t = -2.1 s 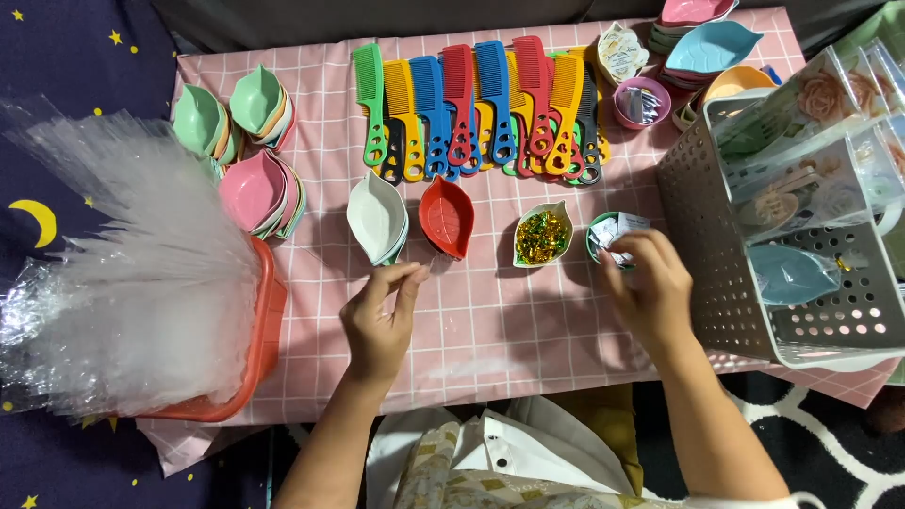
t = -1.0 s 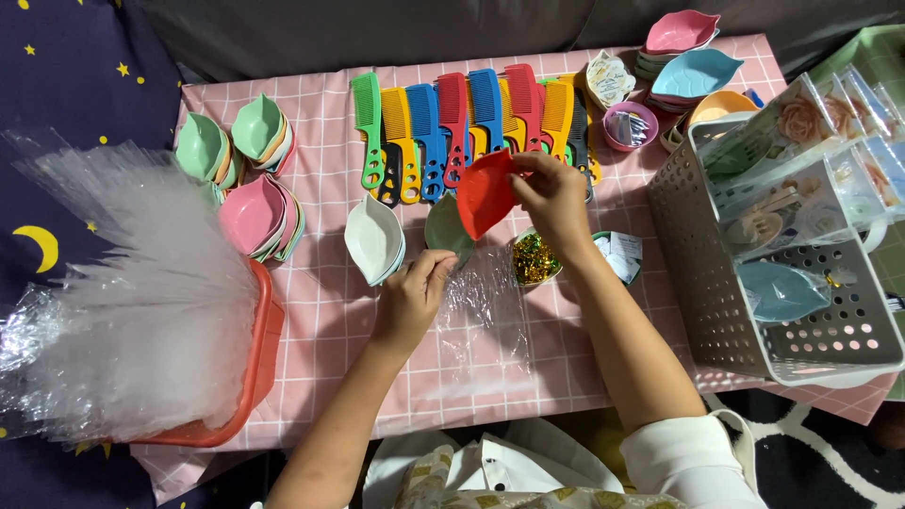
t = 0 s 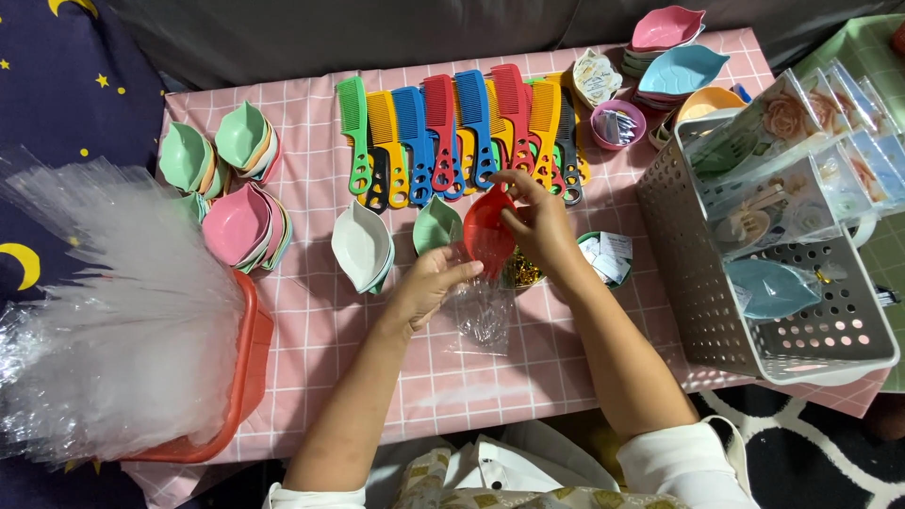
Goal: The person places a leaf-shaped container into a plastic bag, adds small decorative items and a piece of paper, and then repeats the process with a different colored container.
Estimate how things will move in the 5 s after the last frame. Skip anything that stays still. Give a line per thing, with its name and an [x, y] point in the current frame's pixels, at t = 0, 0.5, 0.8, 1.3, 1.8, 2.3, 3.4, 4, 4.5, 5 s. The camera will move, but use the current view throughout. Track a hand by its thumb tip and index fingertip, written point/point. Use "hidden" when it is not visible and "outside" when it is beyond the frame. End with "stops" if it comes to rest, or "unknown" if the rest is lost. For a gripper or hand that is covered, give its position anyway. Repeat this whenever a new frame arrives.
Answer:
red leaf-shaped dish: [488, 232] [473, 239] [458, 227] [457, 230] [468, 241] [475, 254] [441, 240] [457, 172] [456, 160] [478, 176]
clear plastic bag: [481, 297] [471, 272] [459, 257] [453, 258] [468, 268] [474, 278] [451, 217] [466, 159] [462, 149] [477, 168]
small white paper label: hidden hidden hidden [626, 240] [569, 210] [484, 217] [440, 240] [464, 198] [468, 185] [487, 198]
left hand: [483, 264]/[480, 251] [454, 231]/[458, 224] [429, 213]/[441, 221] [424, 211]/[447, 224] [441, 222]/[461, 227] [451, 233]/[469, 229] [404, 198]/[434, 167] [406, 117]/[425, 95] [402, 126]/[404, 120] [427, 127]/[419, 121]
right hand: [507, 214]/[488, 177] [520, 208]/[517, 211] [568, 220]/[568, 218] [628, 246]/[626, 225] [586, 213]/[581, 208] [502, 199]/[488, 200] [498, 182]/[520, 118] [513, 113]/[498, 94] [510, 117]/[510, 111] [474, 136]/[491, 128]

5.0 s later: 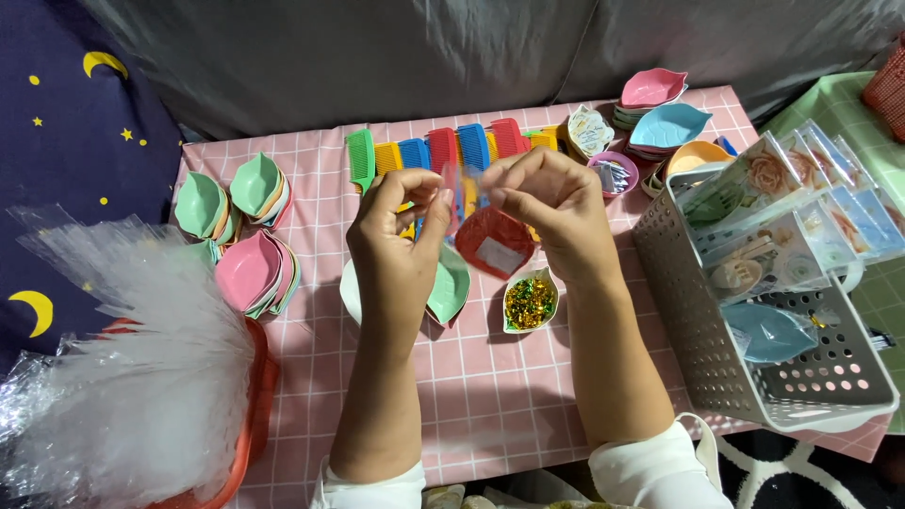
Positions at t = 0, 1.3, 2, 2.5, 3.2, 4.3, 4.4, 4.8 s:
red leaf-shaped dish: [495, 240] [487, 261] [486, 255] [487, 253] [483, 246] stops
clear plastic bag: [489, 226] [485, 249] [485, 248] [486, 246] [482, 240] stops
small white paper label: [499, 254] [487, 277] [490, 264] [490, 263] [486, 255] [481, 253] [485, 253] [476, 256]
left hand: [443, 190]/[435, 184] [459, 215]/[460, 203] [456, 206]/[453, 204] [456, 212]/[457, 204] [450, 205]/[453, 201] stops
right hand: [487, 197]/[502, 190] [476, 200]/[480, 166] [464, 195]/[452, 195] [469, 197]/[459, 187] [465, 198]/[460, 194] [466, 197]/[457, 201] [468, 193]/[459, 199] [469, 192]/[451, 196]

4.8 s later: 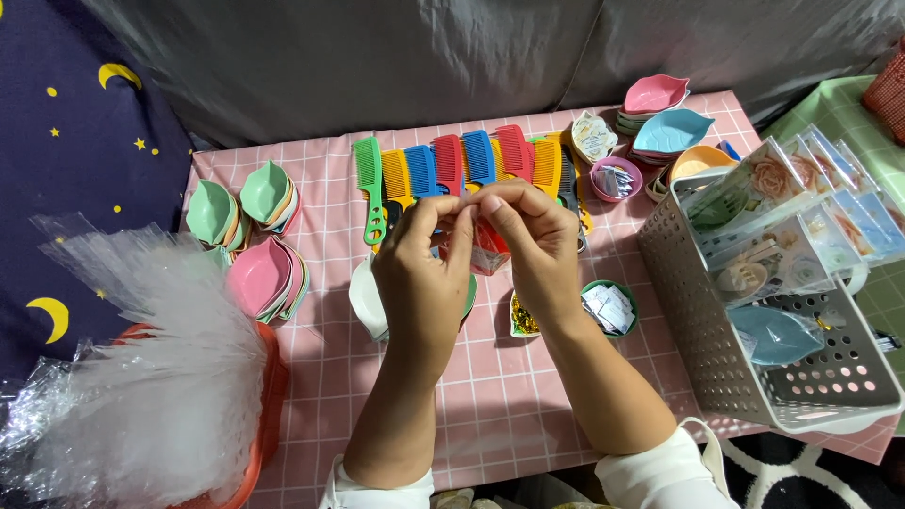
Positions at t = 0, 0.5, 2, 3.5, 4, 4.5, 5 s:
red leaf-shaped dish: [488, 246] [484, 249] [501, 284] [487, 323] [495, 339] [492, 336] [493, 329]
clear plastic bag: [486, 243] [484, 248] [502, 274] [486, 319] [493, 332] stops
small white paper label: [486, 260] [484, 258] [505, 302] [490, 343] [496, 357] [488, 350] [481, 350]
gold twist tie: hidden hidden hidden hidden [526, 276] [520, 293] [523, 300]
left hand: [467, 209]/[465, 206] [462, 205]/[462, 204] [498, 226]/[515, 227] [481, 263]/[494, 278] [504, 281]/[512, 301] [509, 289]/[517, 304] [509, 290]/[517, 307]
right hand: [480, 198]/[462, 202] [471, 203]/[462, 203] [511, 222]/[507, 225] [559, 298]/[557, 290] [532, 281]/[529, 270] [527, 290]/[515, 295] [519, 310]/[527, 301]

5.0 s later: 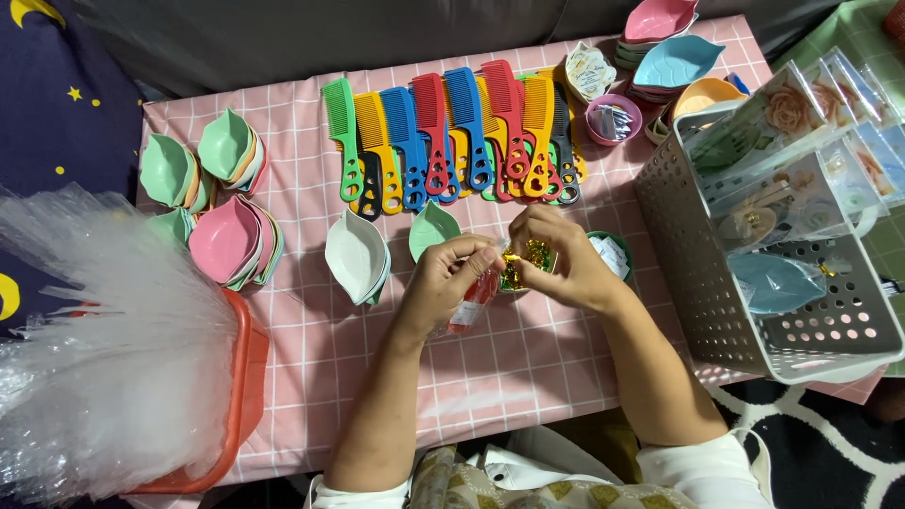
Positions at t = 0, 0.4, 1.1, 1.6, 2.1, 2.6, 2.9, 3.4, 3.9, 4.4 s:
red leaf-shaped dish: [478, 290] [477, 283] [457, 288] [476, 288] [476, 288] [489, 258] [494, 257] [506, 267] [510, 281] [505, 297]
clear plastic bag: [478, 287] [477, 281] [458, 283] [477, 288] [476, 288] [488, 261] [494, 258] [506, 267] [509, 278] [504, 291]
small white paper label: [465, 312] hidden hidden hidden hidden hidden hidden hidden [510, 295] [514, 312]
left hand: [495, 247]/[504, 265] [491, 243]/[500, 262] [477, 237]/[487, 254] [485, 242]/[488, 264] [483, 261]/[492, 259] [473, 251]/[492, 241] [478, 251]/[499, 246] [497, 252]/[513, 250] [497, 252]/[513, 250] [492, 243]/[498, 237]
right hand: [507, 267]/[515, 258] [516, 247]/[504, 252] [538, 248]/[543, 244] [487, 267]/[496, 265] [490, 266]/[490, 266] [498, 257]/[503, 252] [508, 243]/[503, 245] [509, 239]/[504, 238] [503, 243]/[503, 235] [494, 252]/[490, 242]

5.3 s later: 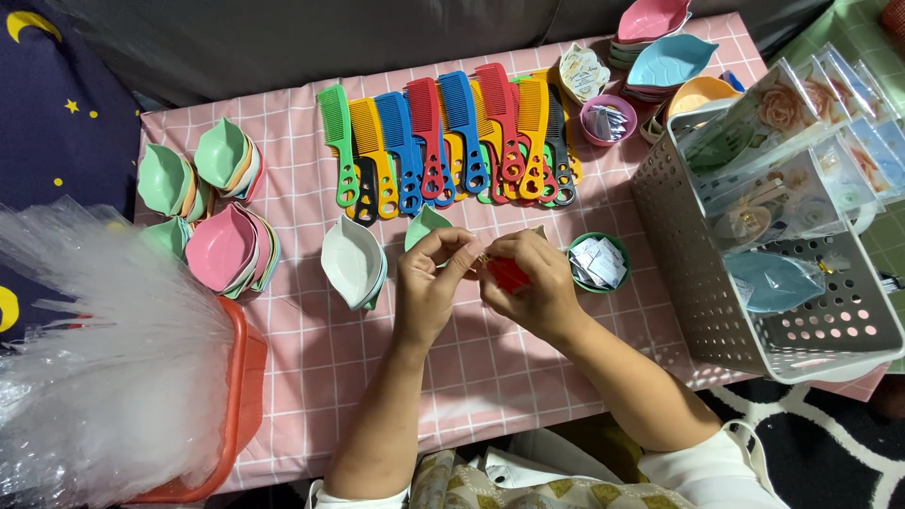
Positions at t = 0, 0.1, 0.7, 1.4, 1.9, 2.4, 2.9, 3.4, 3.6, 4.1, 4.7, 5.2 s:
gold twist tie: [481, 262] [481, 262] [479, 259] hidden hidden [482, 257] [479, 257] [482, 254] [484, 253] [487, 250] [492, 249] [495, 248]
right hand: [481, 267]/[487, 256] [481, 271]/[487, 262] [479, 268]/[484, 260] [489, 256]/[485, 252] [492, 259]/[493, 254] [485, 259]/[486, 251] [480, 262]/[483, 254] [494, 253]/[495, 246] [491, 256]/[492, 246] [488, 250]/[493, 244] [483, 258]/[481, 257] [505, 239]/[493, 234]

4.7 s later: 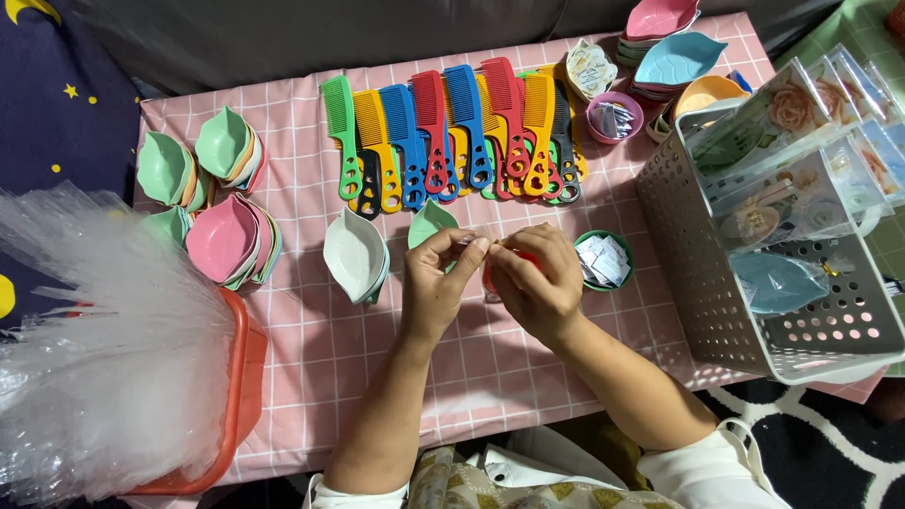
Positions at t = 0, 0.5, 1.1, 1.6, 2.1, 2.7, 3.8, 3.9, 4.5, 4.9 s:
red leaf-shaped dish: [508, 271] [500, 279] [494, 279] [512, 275] outside [761, 294] [768, 311] stops
clear plastic bag: [503, 271] [500, 274] [494, 275] [515, 274] outside [771, 290] [778, 307] stops
small white paper label: hidden [502, 291] [497, 290] [692, 295] [867, 300] hidden hidden hidden hidden hidden
gold twist tie: [497, 244] [501, 243] hidden hidden hidden [819, 277] [805, 300] stops
left hand: [488, 239]/[490, 239] [490, 243]/[490, 241] [481, 237]/[484, 235] [440, 229]/[452, 214] [416, 230]/[419, 210] [416, 227]/[421, 207] [409, 258]/[406, 232] [400, 294]/[392, 270] [230, 443]/[183, 472] outside
right hand: [490, 252]/[488, 252] [513, 234]/[501, 229] [493, 256]/[493, 248] [538, 269]/[533, 262] outside [818, 279]/[843, 265] [602, 284]/[605, 284] stops

